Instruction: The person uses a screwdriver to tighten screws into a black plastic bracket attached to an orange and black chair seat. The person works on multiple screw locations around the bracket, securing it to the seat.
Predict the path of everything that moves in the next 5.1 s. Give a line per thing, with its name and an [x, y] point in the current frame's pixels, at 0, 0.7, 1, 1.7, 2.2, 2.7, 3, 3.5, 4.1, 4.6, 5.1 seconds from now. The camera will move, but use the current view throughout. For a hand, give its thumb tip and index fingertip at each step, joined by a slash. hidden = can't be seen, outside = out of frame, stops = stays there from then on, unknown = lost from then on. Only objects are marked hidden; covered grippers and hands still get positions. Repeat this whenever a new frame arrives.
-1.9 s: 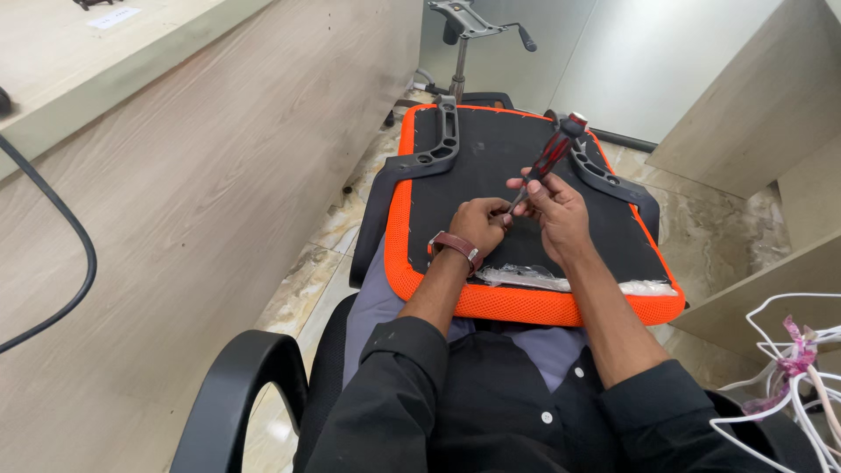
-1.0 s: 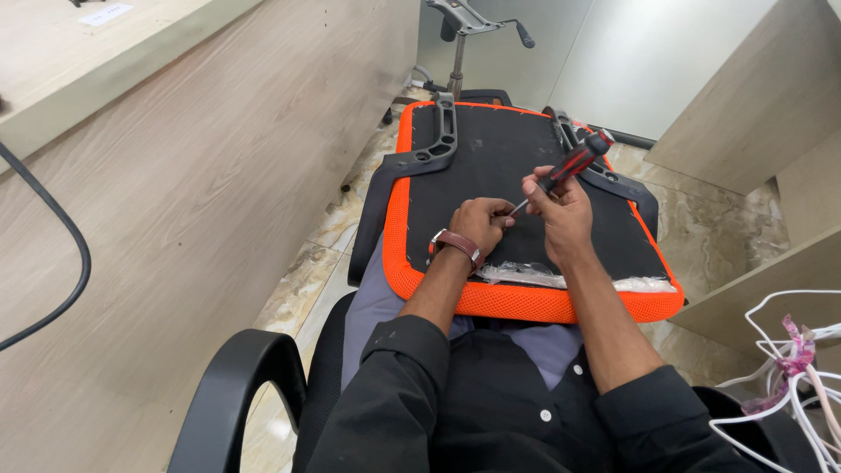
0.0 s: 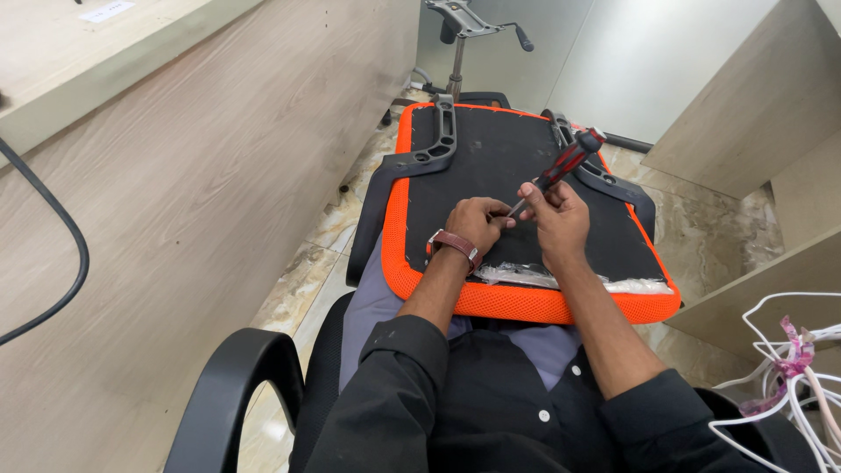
right hand: [527, 185]/[529, 181] [537, 187]/[543, 180] [536, 191]/[543, 181] [525, 195]/[542, 182] [523, 196]/[535, 185] [522, 206]/[524, 185] [516, 199]/[523, 192] [553, 179]/[516, 209] [519, 200]/[529, 171] [506, 199]/[514, 188] [509, 203]/[516, 196]

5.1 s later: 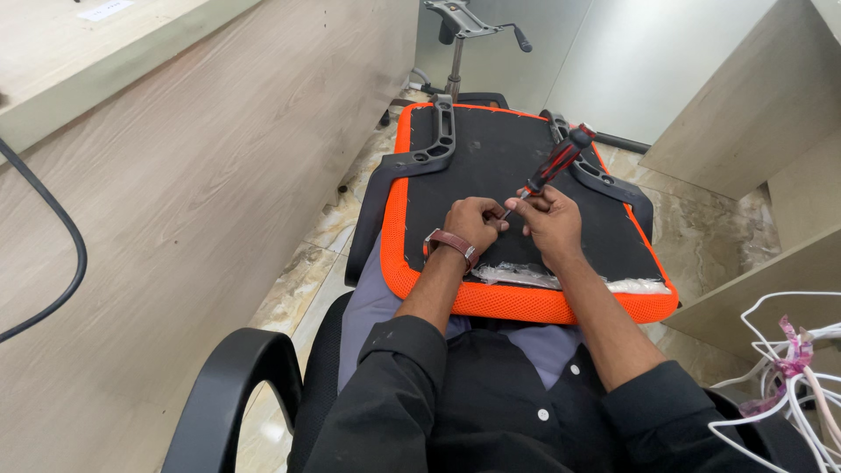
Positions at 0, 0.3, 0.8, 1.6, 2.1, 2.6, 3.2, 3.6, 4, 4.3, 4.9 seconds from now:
right hand: [510, 202]/[517, 195] [517, 200]/[518, 181] [516, 200]/[519, 180] [514, 203]/[520, 192] [518, 199]/[522, 182] [518, 200]/[525, 182] [516, 199]/[523, 181] [509, 199]/[520, 189] [515, 199]/[517, 186] [517, 199]/[521, 182] [518, 199]/[521, 179]

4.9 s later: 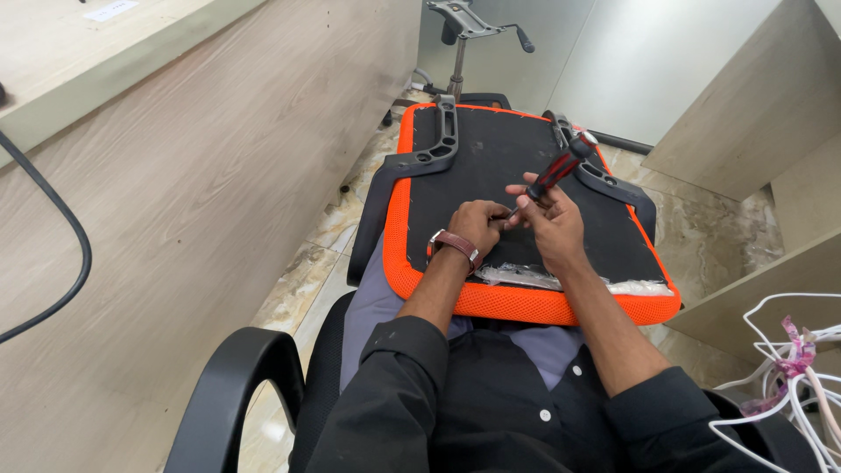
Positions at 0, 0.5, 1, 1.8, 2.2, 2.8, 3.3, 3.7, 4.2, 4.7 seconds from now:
right hand: [522, 200]/[525, 180] [522, 200]/[526, 182] [524, 199]/[529, 180] [524, 201]/[533, 189] [525, 197]/[529, 177] [532, 196]/[535, 175] [525, 199]/[535, 182] [527, 197]/[530, 176] [535, 192]/[540, 168] [521, 182]/[537, 181]

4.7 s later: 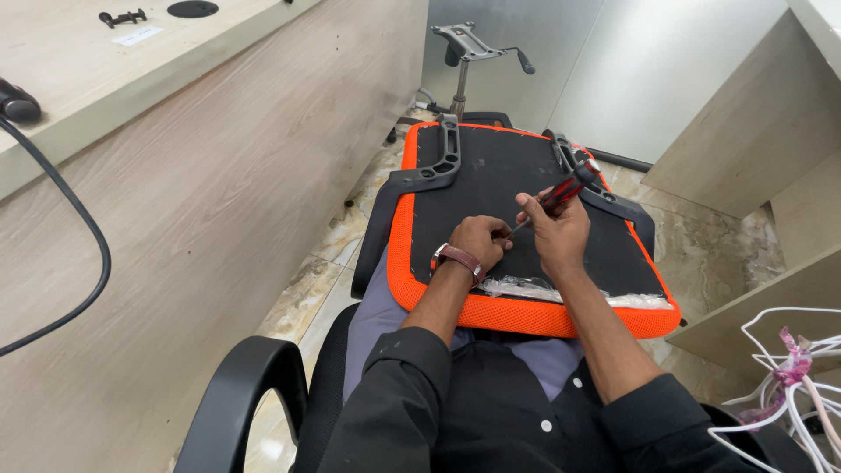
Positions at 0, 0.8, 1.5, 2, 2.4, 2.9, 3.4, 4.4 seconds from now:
red and black screwdriver: [555, 197] [542, 192] [541, 185] [531, 166] [526, 159] [589, 161] [602, 189] [565, 162]
orange and black chair seat with armrests: [520, 223] [520, 223] [520, 223] [520, 223] [535, 231] [493, 229] [493, 228] [494, 253]
left hand: [508, 244]/[511, 239] [505, 242]/[509, 236] [509, 249]/[503, 244] [456, 212]/[466, 208] [450, 213]/[450, 186] [485, 209]/[468, 195] [478, 198]/[460, 184] [448, 193]/[438, 201]
right hand: [522, 197]/[538, 196] [520, 207]/[526, 189] [524, 195]/[527, 179] [516, 167]/[525, 155] [509, 167]/[518, 154] [577, 154]/[583, 156] [596, 177]/[595, 192] [558, 159]/[557, 159]

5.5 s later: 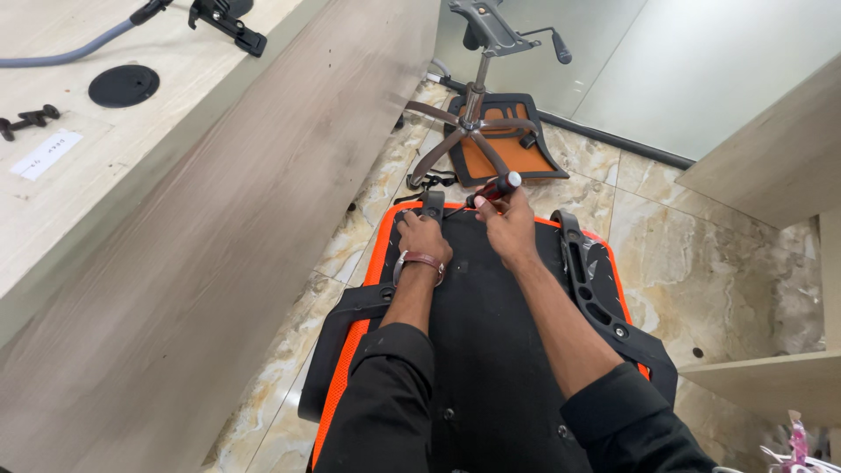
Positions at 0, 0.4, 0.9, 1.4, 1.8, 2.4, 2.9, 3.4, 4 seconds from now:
red and black screwdriver: [486, 194] [474, 185] [470, 185] [473, 182] [488, 193] [505, 212] [488, 196] [477, 186] [468, 175]
left hand: [437, 242]/[418, 217] [443, 226]/[420, 202] [442, 228]/[433, 212] [442, 227]/[433, 212] [440, 235]/[430, 218] [444, 257]/[434, 220] [451, 241]/[433, 219] [446, 240]/[431, 215] [446, 236]/[433, 211]
right hand: [480, 201]/[490, 183] [466, 192]/[476, 174] [466, 189]/[476, 174] [466, 185]/[479, 172] [485, 193]/[497, 182] [501, 211]/[514, 200] [485, 199]/[496, 190] [471, 187]/[485, 177] [462, 159]/[472, 152]

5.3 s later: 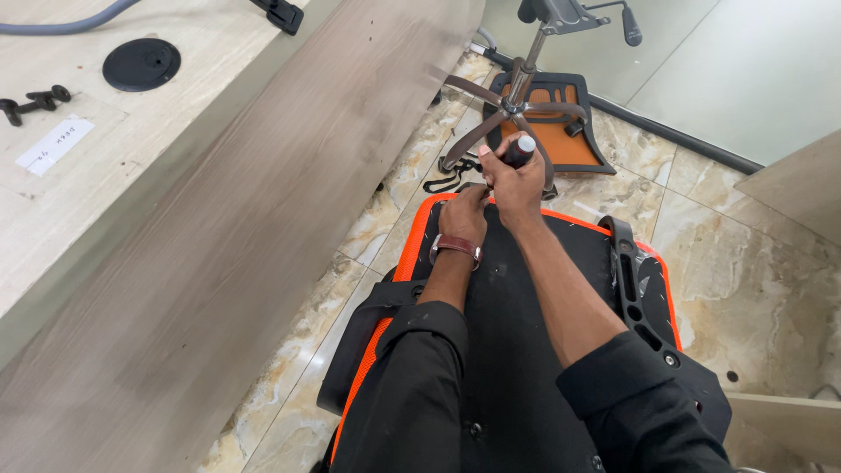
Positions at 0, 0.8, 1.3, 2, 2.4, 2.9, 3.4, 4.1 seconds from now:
left hand: [486, 200]/[487, 190] [472, 211]/[479, 198] [480, 205]/[478, 201] stops
right hand: [482, 148]/[501, 154] [502, 169]/[518, 154] [498, 149]/[510, 144] [494, 139]/[513, 142] [485, 140]/[499, 137] [497, 127]/[514, 142] [507, 123]/[516, 143] [495, 131]/[512, 132]

